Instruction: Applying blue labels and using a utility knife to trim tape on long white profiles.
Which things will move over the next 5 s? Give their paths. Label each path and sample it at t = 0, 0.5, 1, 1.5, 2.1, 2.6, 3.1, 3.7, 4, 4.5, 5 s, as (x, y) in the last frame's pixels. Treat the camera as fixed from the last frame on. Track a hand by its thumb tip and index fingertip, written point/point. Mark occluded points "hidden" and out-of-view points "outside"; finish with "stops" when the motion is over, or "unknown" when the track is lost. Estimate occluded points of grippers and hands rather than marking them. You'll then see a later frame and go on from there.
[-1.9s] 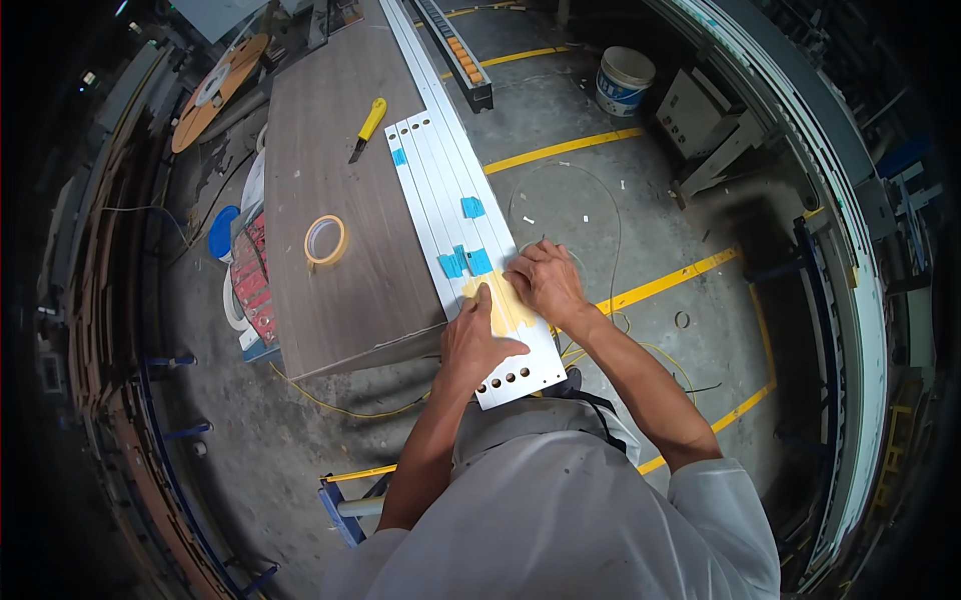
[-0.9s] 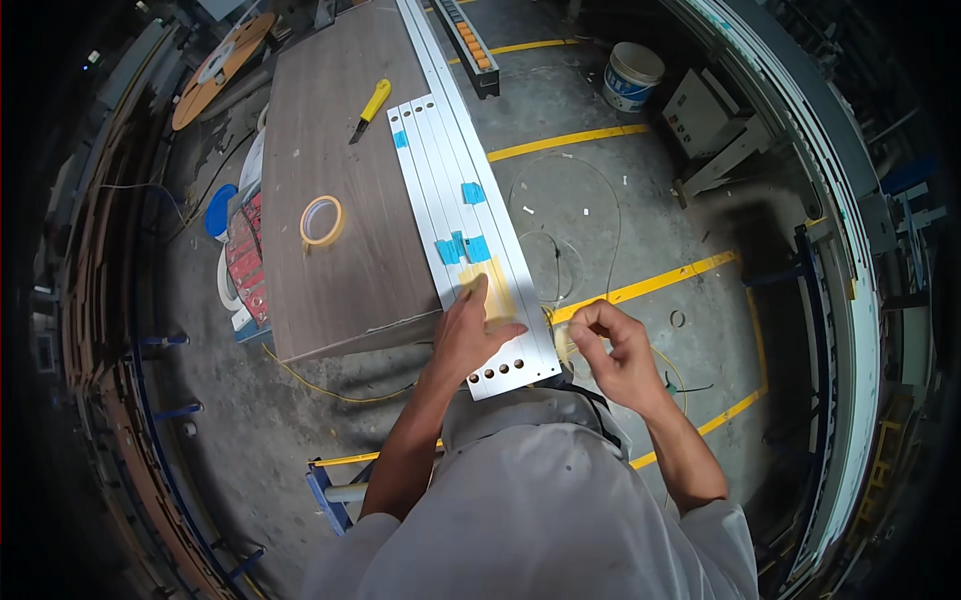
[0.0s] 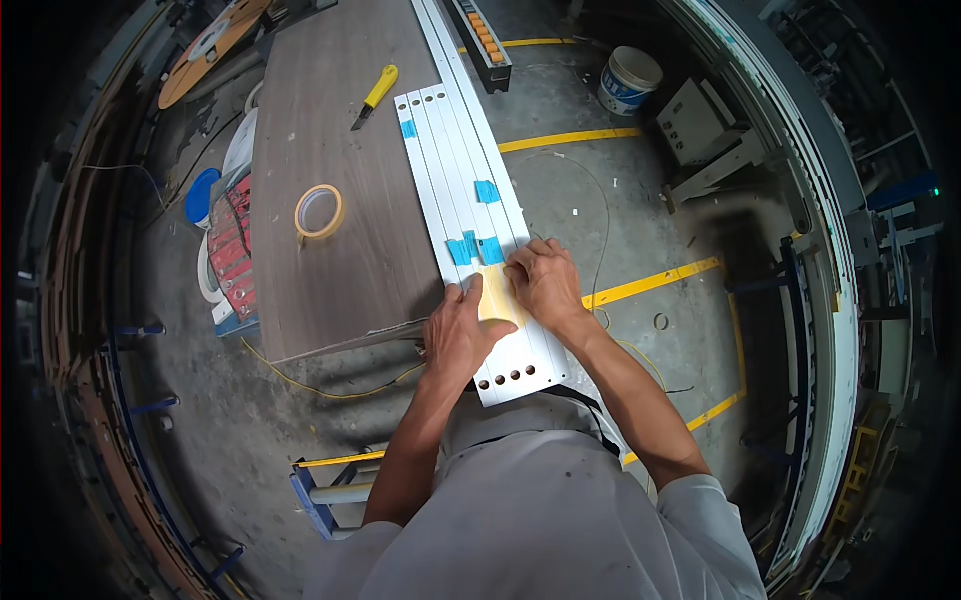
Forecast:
pale yellow masking tape scraps: (500, 297) (500, 297) (491, 358) (449, 356) hidden hidden hidden hidden hidden (433, 347) hidden
left hand: (510, 335)/(474, 279) (509, 353)/(474, 277) (496, 320)/(502, 318) (443, 329)/(452, 325) (480, 329)/(474, 342) (467, 323)/(450, 322) unknown
right hand: (516, 271)/(515, 263) (522, 300)/(526, 296) (539, 361)/(537, 359) (502, 274)/(501, 259) (503, 270)/(506, 264) (576, 412)/(578, 414) unknown

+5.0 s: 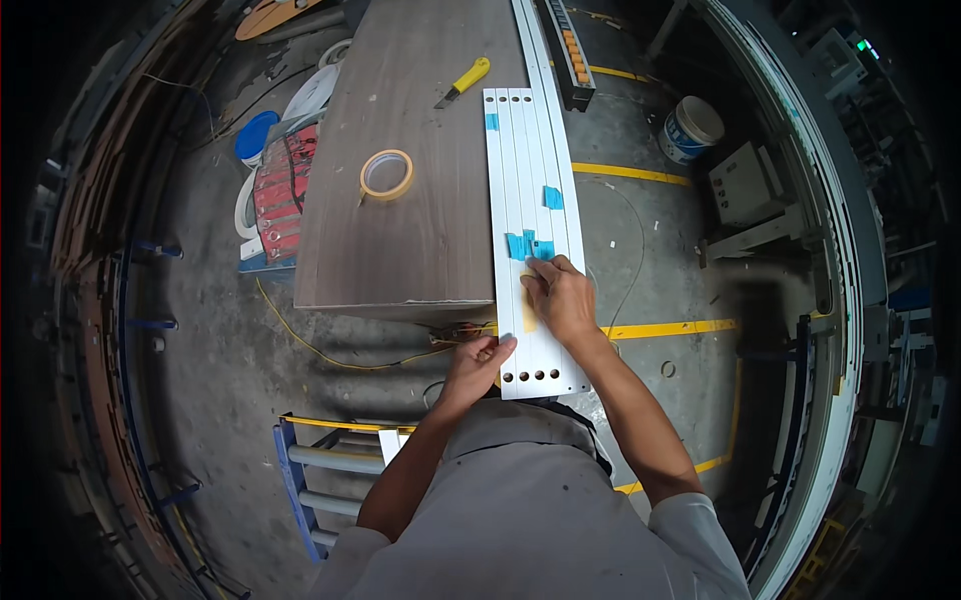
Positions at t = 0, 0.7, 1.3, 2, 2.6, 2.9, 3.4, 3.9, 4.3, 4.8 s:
yellow utility knife: (466, 81) (466, 81) (466, 81) (466, 81) (466, 81) (466, 81) (466, 81) (467, 71) (607, 374) (560, 352)
pale yellow masking tape scraps: hidden hidden hidden hidden (595, 354) (460, 269) (366, 252) (370, 244) stops
long white profile: (560, 141) (560, 141) (560, 141) (560, 141) (560, 141) (560, 141) (560, 141) (560, 141) (560, 141) (546, 120)
long white profile: (550, 142) (550, 142) (550, 142) (550, 142) (550, 142) (550, 142) (550, 142) (550, 142) (550, 142) (537, 121)
short white drilled profile: (545, 228) (545, 228) (545, 228) (545, 228) (545, 228) (545, 228) (545, 228) (545, 228) (545, 228) (532, 200)
short white drilled profile: (532, 228) (532, 228) (532, 228) (532, 228) (532, 228) (532, 228) (532, 228) (532, 228) (532, 228) (517, 198)
short white drilled profile: (517, 228) (517, 228) (517, 228) (517, 228) (517, 228) (517, 228) (517, 228) (517, 228) (517, 228) (503, 199)
short white drilled profile: (502, 229) (502, 229) (502, 229) (502, 229) (502, 229) (502, 229) (502, 229) (502, 229) (502, 229) (488, 198)
left hand: (511, 341)/(512, 348) (515, 329)/(514, 339) (532, 314)/(572, 319) (555, 335)/(577, 337) (606, 356)/(608, 318) (473, 277)/(479, 297) (380, 260)/(365, 270) (377, 258)/(362, 274) (403, 280)/(385, 270) (503, 270)/(475, 235)
right hand: (529, 280)/(532, 262) (531, 307)/(533, 303) (554, 338)/(566, 345) (601, 319)/(607, 329) (616, 331)/(600, 288) (604, 281)/(593, 255) (474, 119)/(469, 97) (470, 86)/(477, 66) (578, 412)/(615, 354) (559, 381)/(579, 326)

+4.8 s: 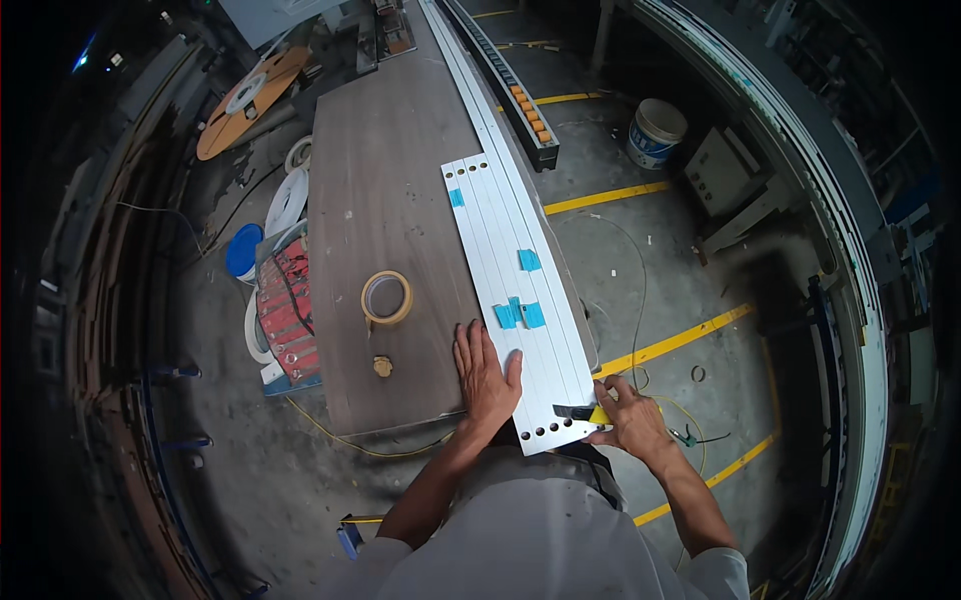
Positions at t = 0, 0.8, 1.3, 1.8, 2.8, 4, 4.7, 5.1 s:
yellow utility knife: (589, 414) (564, 358) (624, 384) (576, 401) hidden (589, 400) (573, 367) (567, 398)
long white profile: (520, 199) (507, 173) (515, 177) (515, 177) (520, 181) (510, 178) stops
long white profile: (510, 202) (497, 174) (502, 180) stops
short white drilled profile: (527, 291) (503, 244) stops
short white drilled profile: (514, 294) (492, 247) stops
short white drilled profile: (500, 298) (479, 250) (478, 242) stops
short white drilled profile: (486, 301) (465, 253) (465, 242) stops
left hand: (517, 357)/(483, 330) (486, 302)/(457, 275) (517, 278)/(492, 244) (538, 280)/(533, 247) (626, 360)/(628, 336) (525, 311)/(526, 284) (525, 320)/(524, 284) (526, 318)/(517, 276)
right hand: (594, 441)/(601, 387) (570, 388)/(569, 332) (603, 389)/(616, 374) (575, 415)/(584, 408) (567, 413)/(580, 417) (573, 405)/(589, 397) (566, 378)/(580, 361) (565, 408)/(573, 405)

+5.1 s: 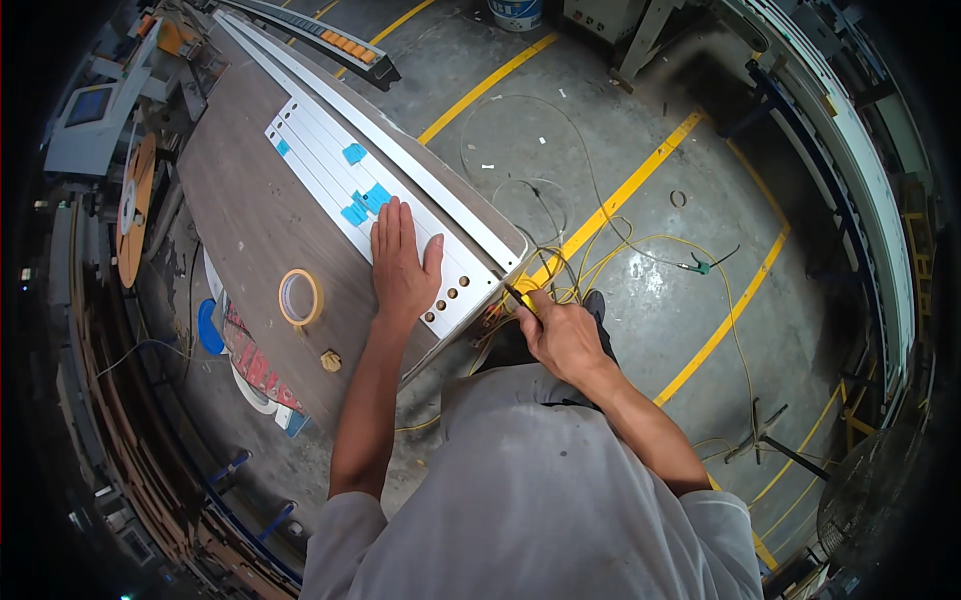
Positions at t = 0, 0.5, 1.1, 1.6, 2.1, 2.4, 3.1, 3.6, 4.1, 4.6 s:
yellow utility knife: (521, 298) (518, 298) (521, 299) (519, 300) (544, 312) (515, 309) (516, 315) (515, 310) (515, 312) (540, 307)
right hand: (524, 310)/(533, 302) (523, 310)/(536, 310) (524, 311)/(537, 308) (522, 309)/(536, 309) (546, 329)/(560, 330) (520, 323)/(538, 324) (518, 328)/(537, 329) (516, 322)/(534, 321) (514, 322)/(532, 319) (523, 330)/(531, 324)

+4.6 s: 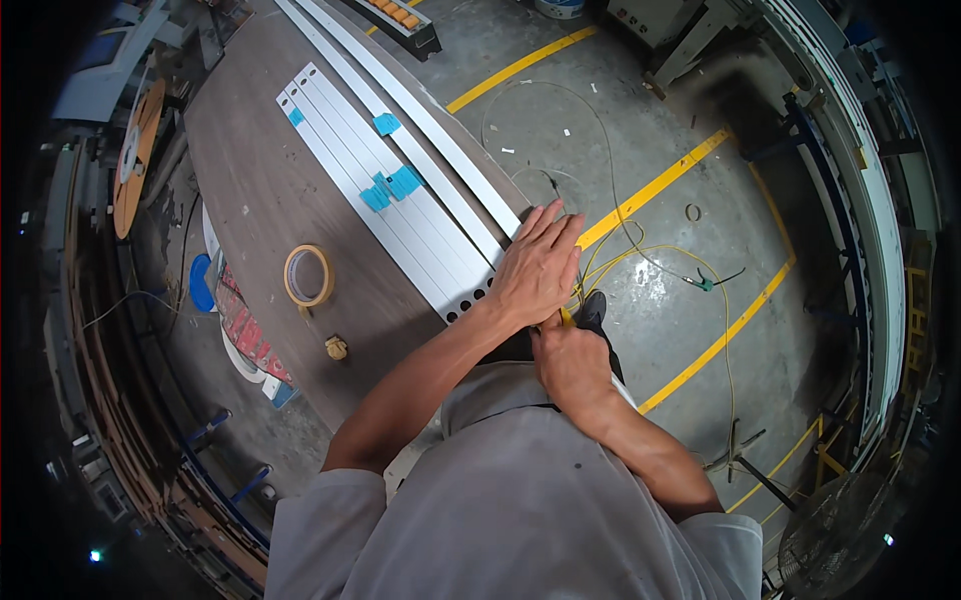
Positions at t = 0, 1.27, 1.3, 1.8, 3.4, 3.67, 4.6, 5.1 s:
yellow utility knife: (563, 316) (537, 330) (536, 329) (529, 331) stops
left hand: (576, 251)/(579, 219) (441, 248)/(417, 210) (441, 248)/(418, 210) unknown
right hand: (542, 337)/(551, 332) (520, 339)/(528, 312) (524, 337)/(532, 314) (524, 337)/(537, 333) (524, 334)/(538, 333) (519, 334)/(536, 336) stops

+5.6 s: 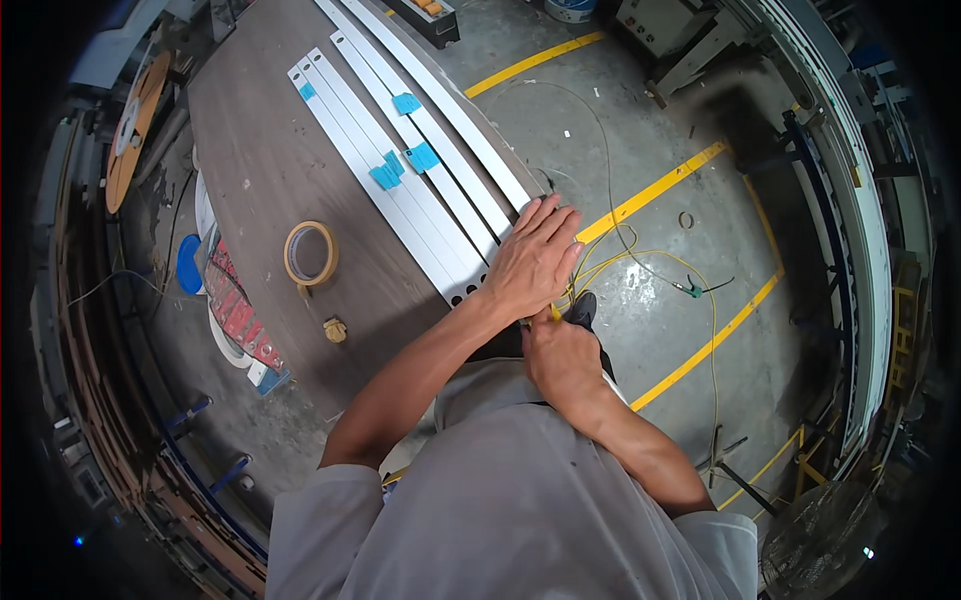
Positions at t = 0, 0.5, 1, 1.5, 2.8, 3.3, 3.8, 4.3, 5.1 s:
yellow utility knife: (554, 313) (557, 315) (517, 330) (514, 322) (513, 329) (510, 328) (508, 328) (544, 330) (511, 336)
short white drilled profile: (389, 150) (389, 150) (389, 150) (389, 150) (389, 150) (389, 150) (389, 150) (389, 150) (371, 164)
left hand: (576, 249)/(579, 218) (581, 260)/(581, 227) (441, 239)/(432, 204) (440, 241)/(420, 203) unknown
right hand: (537, 337)/(542, 330) (521, 330)/(537, 330) (509, 337)/(518, 307) (506, 334)/(519, 317) (513, 339)/(524, 333) (507, 337)/(519, 334) (507, 337)/(519, 333) (539, 349)/(554, 351) (509, 347)/(527, 347)

